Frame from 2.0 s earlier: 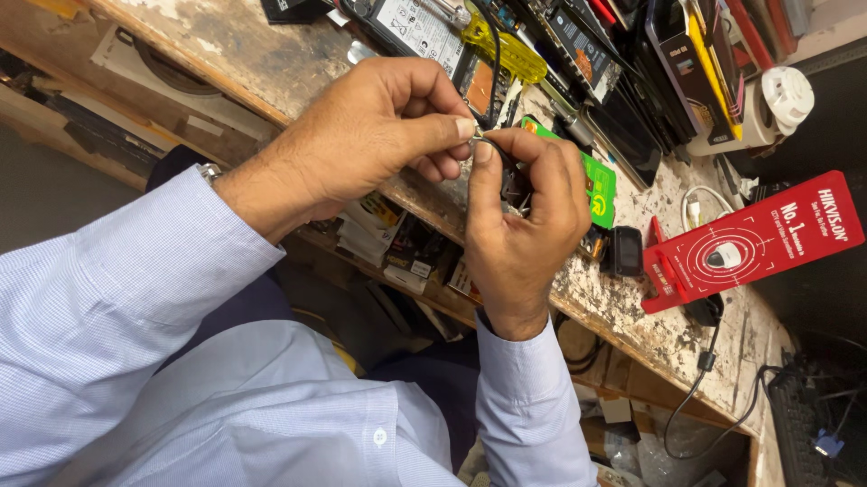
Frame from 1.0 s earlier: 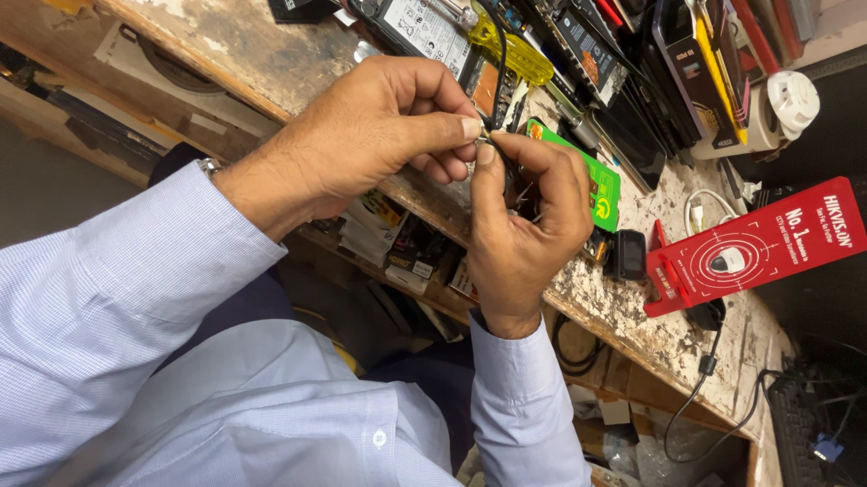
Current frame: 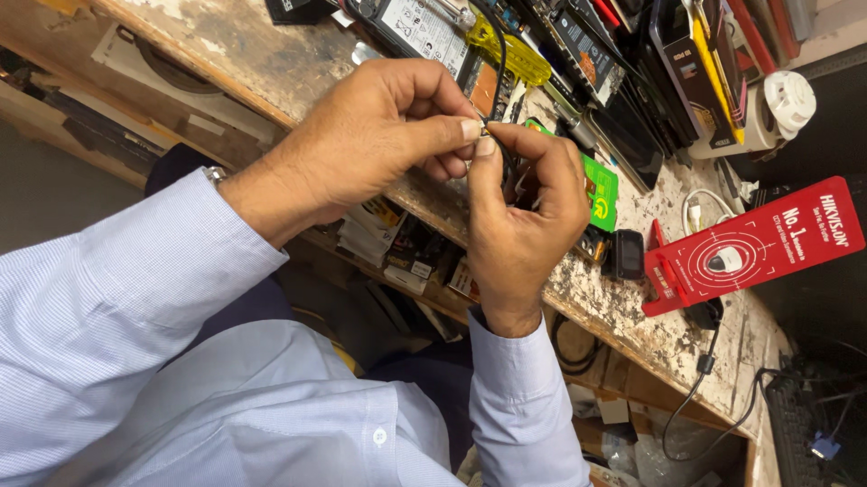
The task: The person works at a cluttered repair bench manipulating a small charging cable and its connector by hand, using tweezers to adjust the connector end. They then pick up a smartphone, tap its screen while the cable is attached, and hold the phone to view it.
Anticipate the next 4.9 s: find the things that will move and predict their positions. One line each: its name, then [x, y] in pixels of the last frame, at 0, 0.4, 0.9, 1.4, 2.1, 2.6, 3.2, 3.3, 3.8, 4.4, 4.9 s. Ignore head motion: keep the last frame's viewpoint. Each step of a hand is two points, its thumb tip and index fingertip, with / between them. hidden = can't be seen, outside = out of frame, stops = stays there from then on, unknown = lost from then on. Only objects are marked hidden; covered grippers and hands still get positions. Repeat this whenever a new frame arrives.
black cable with white connector: [499, 92] [439, 59] [433, 54] [439, 67] [450, 76] [468, 102] [495, 146] [497, 150] [524, 239] [586, 377] [601, 436]
thin metal tweezers: [522, 183] [467, 131] [460, 130] [456, 144] [477, 155] [492, 163] [526, 195] [528, 199] [525, 285] [556, 405] [568, 454]
left hand: [477, 114]/[477, 117] [416, 101]/[413, 105] [413, 89]/[409, 94] [404, 79]/[404, 87] [411, 104]/[415, 108] [427, 139]/[430, 145] [448, 192]/[447, 187] [449, 198]/[445, 193] [483, 271]/[481, 260] [543, 411]/[535, 396] [555, 469]/[549, 452]
right hand: [490, 125]/[496, 126] [432, 104]/[437, 104] [428, 99]/[433, 96] [417, 120]/[425, 122] [417, 124]/[429, 126] [452, 139]/[457, 142] [483, 187]/[478, 190] [488, 193]/[484, 198] [522, 299]/[532, 281] [559, 412]/[564, 401] [570, 463]/[576, 455]

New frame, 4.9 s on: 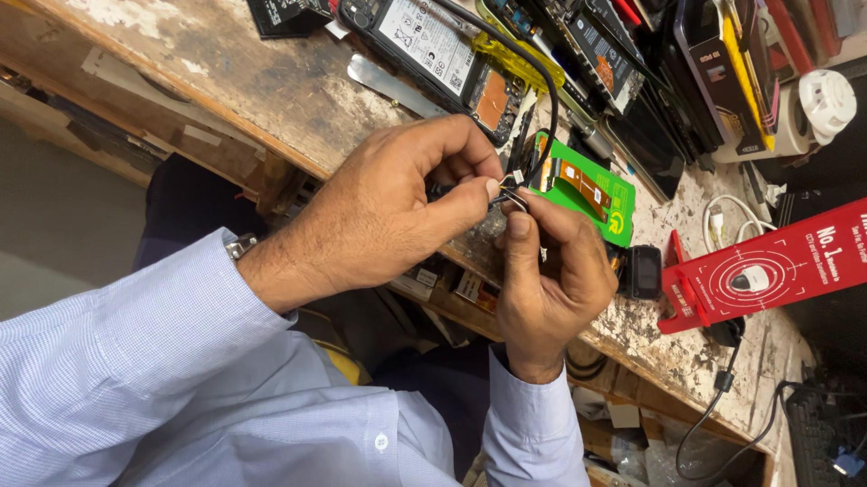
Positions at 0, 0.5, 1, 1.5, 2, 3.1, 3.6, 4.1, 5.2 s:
black cable with white connector: [553, 130] outside outside outside outside outside outside outside outside
thin metal tweezers: [516, 200] outside outside outside outside outside outside outside outside
left hand: [488, 190]/[484, 182] outside outside outside outside outside outside outside outside
right hand: [519, 212]/[526, 199] outside outside outside outside outside outside outside outside

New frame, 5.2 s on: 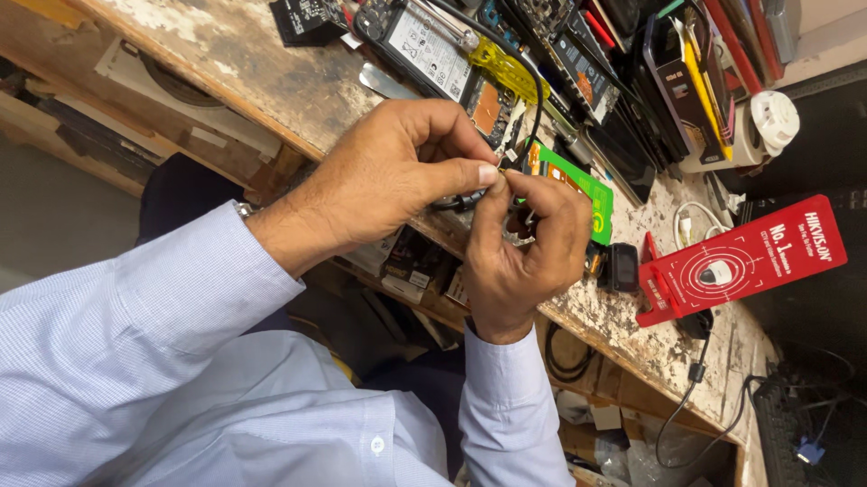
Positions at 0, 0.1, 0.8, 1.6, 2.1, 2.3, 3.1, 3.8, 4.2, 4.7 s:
thin metal tweezers: [520, 235] [521, 234] [523, 227] [536, 217] [532, 228] [531, 234] hidden hidden hidden [560, 162]
left hand: [491, 177]/[488, 172] [491, 177]/[486, 172] [491, 171]/[494, 167] [491, 173]/[486, 165] [481, 171]/[480, 162] [480, 166]/[477, 158] [478, 170]/[474, 161] [481, 172]/[474, 162] [481, 163]/[472, 155] [483, 169]/[476, 163]
right hand: [500, 179]/[515, 180] [498, 177]/[515, 178] [499, 174]/[514, 174] [504, 175]/[512, 179] [514, 179]/[510, 182] [500, 185]/[519, 174] [522, 167]/[521, 177] [509, 169]/[504, 173] [510, 166]/[520, 158] [513, 173]/[510, 182]

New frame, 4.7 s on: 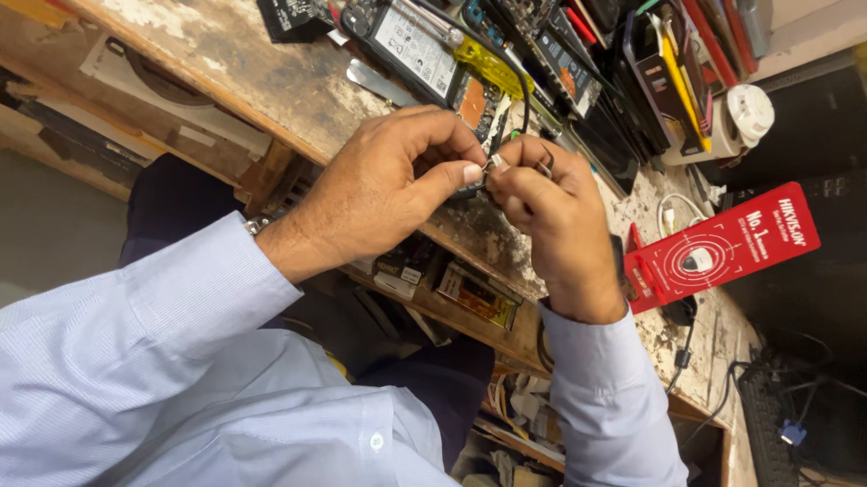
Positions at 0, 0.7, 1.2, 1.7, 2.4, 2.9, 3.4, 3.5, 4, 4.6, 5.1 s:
thin metal tweezers: [547, 162] [528, 195] [554, 198] [562, 197] [520, 193] [557, 210] [520, 206] [526, 197] [554, 190] [523, 156] [518, 152]
left hand: [472, 170]/[466, 165] [475, 171]/[468, 160] [477, 168]/[468, 161] [480, 166]/[472, 159] [484, 167]/[476, 163] [485, 166]/[475, 163] [485, 167]/[475, 163] [482, 165]/[472, 162] [475, 139]/[476, 126] [476, 116]/[476, 124] [466, 110]/[474, 113]
right hand: [502, 174]/[500, 183] [502, 171]/[511, 180] [505, 175]/[513, 166] [527, 162]/[528, 171] [506, 162]/[509, 173] [522, 171]/[525, 161] [506, 161]/[517, 171] [514, 157]/[517, 169] [588, 167]/[558, 153] [532, 173]/[533, 143] [511, 171]/[520, 140]

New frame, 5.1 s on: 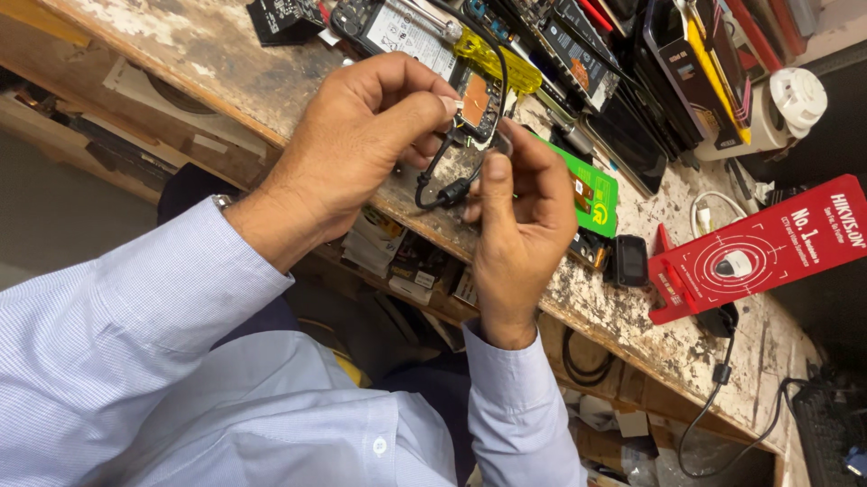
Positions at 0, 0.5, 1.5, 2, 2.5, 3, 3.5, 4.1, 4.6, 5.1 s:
thin metal tweezers: [504, 143] [477, 128] [475, 128] [470, 130] stops
left hand: [444, 103]/[454, 105] [439, 100]/[448, 107] [439, 103]/[448, 107] [441, 105]/[439, 120] [441, 106]/[437, 125] [440, 107]/[438, 124] [443, 110]/[435, 126] [442, 108]/[434, 125] [446, 116]/[436, 129] [446, 121]/[440, 130]
right hand: [496, 163]/[506, 131] [498, 150]/[487, 139] [489, 149]/[483, 143] [488, 142]/[482, 141] [486, 137]/[476, 148] stops

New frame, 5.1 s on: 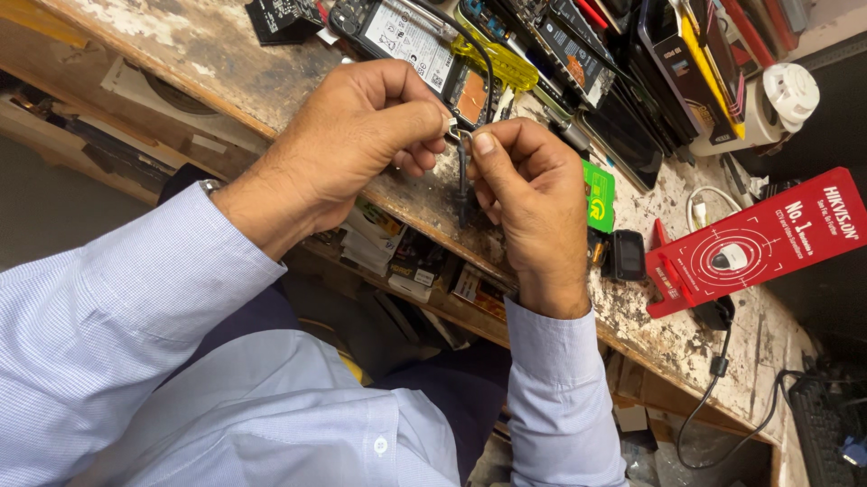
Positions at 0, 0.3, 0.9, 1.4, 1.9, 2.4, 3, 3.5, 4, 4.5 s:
black cable with white connector: [489, 95] [490, 95] [488, 98] [489, 96] [495, 100] [505, 93] [507, 96] [504, 78] [508, 89] [506, 77]
thin metal tweezers: [466, 133] [466, 133] [466, 136] [468, 134] [479, 130] [540, 145] [531, 135] [523, 127] [533, 127] [529, 133]
left hand: [441, 119]/[435, 128] [441, 119]/[435, 128] [443, 125]/[440, 133] [444, 123]/[441, 130] [452, 119]/[453, 117] [463, 148]/[455, 115] [466, 155]/[453, 122] [464, 154]/[453, 119] [465, 161]/[453, 124] [463, 161]/[453, 123]
right hand: [481, 135]/[473, 148] [479, 136]/[472, 148] [483, 139]/[475, 151] [483, 137]/[475, 150] [496, 136]/[486, 148] [510, 129]/[507, 117] [511, 109]/[511, 124] [474, 130]/[504, 103] [501, 121]/[512, 104] [475, 135]/[499, 111]

